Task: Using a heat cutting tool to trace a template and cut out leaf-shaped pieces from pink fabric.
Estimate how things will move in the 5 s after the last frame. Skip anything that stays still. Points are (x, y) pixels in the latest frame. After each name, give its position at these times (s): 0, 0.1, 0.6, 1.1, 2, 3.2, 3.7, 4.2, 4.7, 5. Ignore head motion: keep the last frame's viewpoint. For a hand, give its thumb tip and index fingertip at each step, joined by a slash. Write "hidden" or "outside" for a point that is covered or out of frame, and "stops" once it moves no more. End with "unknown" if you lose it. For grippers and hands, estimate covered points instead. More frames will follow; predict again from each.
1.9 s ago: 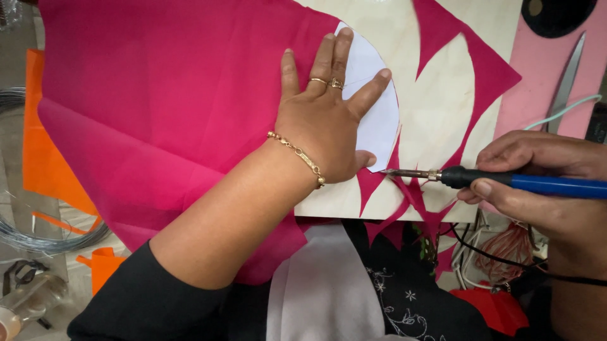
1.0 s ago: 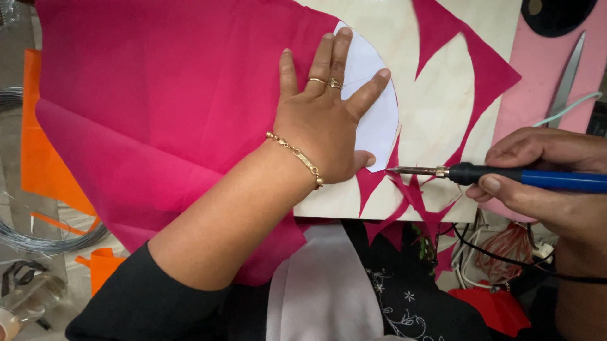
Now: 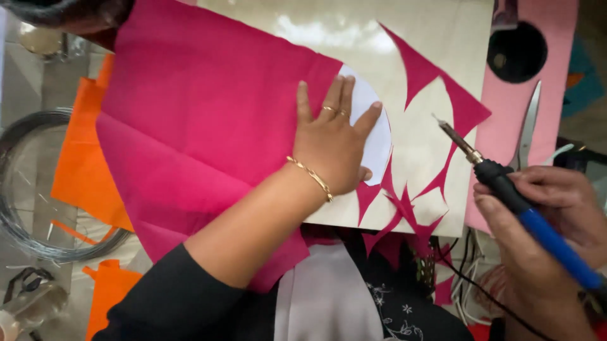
blue and black soldering iron: (524, 210) (519, 204) (477, 147) (450, 46) (372, 58) (373, 51) (372, 45) (371, 37) (373, 32) (374, 29)
left hand: (370, 177)/(378, 104) (367, 172)/(370, 106) (381, 163)/(369, 111) (371, 166)/(370, 125) (406, 182)/(365, 122) (408, 183)/(366, 126) (412, 177)/(366, 134) (414, 173)/(371, 141) (417, 165)/(365, 116) (419, 164)/(364, 113)
right hand: (492, 200)/(520, 182) (519, 208)/(516, 178) (438, 119)/(470, 121) (393, 55)/(409, 54) (338, 90)/(346, 81) (339, 81)/(344, 73) (336, 75)/(341, 68) (335, 68)/(340, 63) (338, 65)/(344, 59) (343, 59)/(344, 55)

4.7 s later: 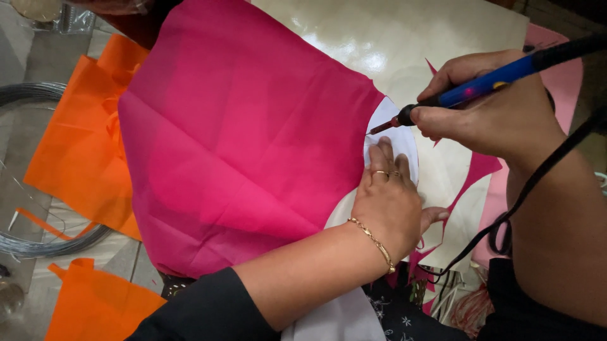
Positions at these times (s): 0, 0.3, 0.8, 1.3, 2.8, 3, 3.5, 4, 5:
blue and black soldering iron: (459, 95) (460, 92) (463, 87) (467, 81) (480, 68) (481, 66) (483, 62) (486, 58) (488, 48)
left hand: (447, 208)/(400, 153) (448, 206)/(399, 149) (448, 204)/(397, 147) (449, 200)/(397, 145) (458, 187)/(406, 132) stops
right hand: (414, 116)/(422, 112) (420, 112)/(423, 109) (426, 107)/(427, 103) (426, 102)/(429, 97) (435, 85)/(443, 82) (435, 82)/(445, 81) (438, 80)/(447, 74) (439, 74)/(448, 72) (448, 68)/(458, 61)

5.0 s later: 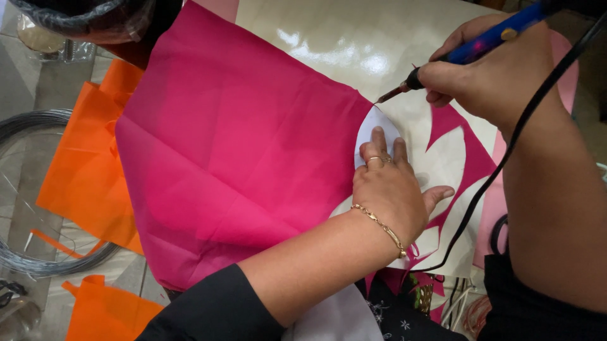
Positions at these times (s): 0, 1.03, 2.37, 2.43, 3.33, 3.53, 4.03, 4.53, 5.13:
blue and black soldering iron: (463, 54) hidden (409, 254) (408, 254) (424, 234) (426, 233) (428, 238) (430, 242) (438, 242)
left hand: (451, 188)/(396, 137) (382, 136)/(382, 144) (383, 134)/(384, 142) (383, 134)/(384, 142) (379, 137)/(380, 151) (377, 138)/(377, 151) (370, 139)/(374, 151) (368, 141)/(373, 151) (360, 147)/(369, 155)

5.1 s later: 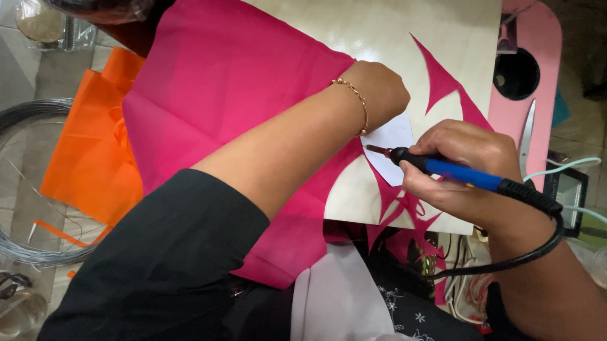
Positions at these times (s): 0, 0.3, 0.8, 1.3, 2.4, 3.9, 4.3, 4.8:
blue and black soldering iron: (443, 169) (446, 171) (448, 172) (450, 175) (452, 178) (463, 194) stops
left hand: (362, 108)/(371, 116) (361, 112)/(371, 118) (357, 121)/(370, 120) (354, 120)/(369, 120) (365, 125)/(371, 129) (362, 129)/(367, 133) (367, 136)/(369, 130) (364, 137)/(365, 134)
right hand: (409, 161)/(416, 158) (412, 163)/(418, 162) (412, 166)/(419, 166) (409, 172)/(419, 170) (410, 176)/(420, 169) (420, 191)/(425, 181) (422, 194)/(428, 182) (420, 196)/(428, 183)

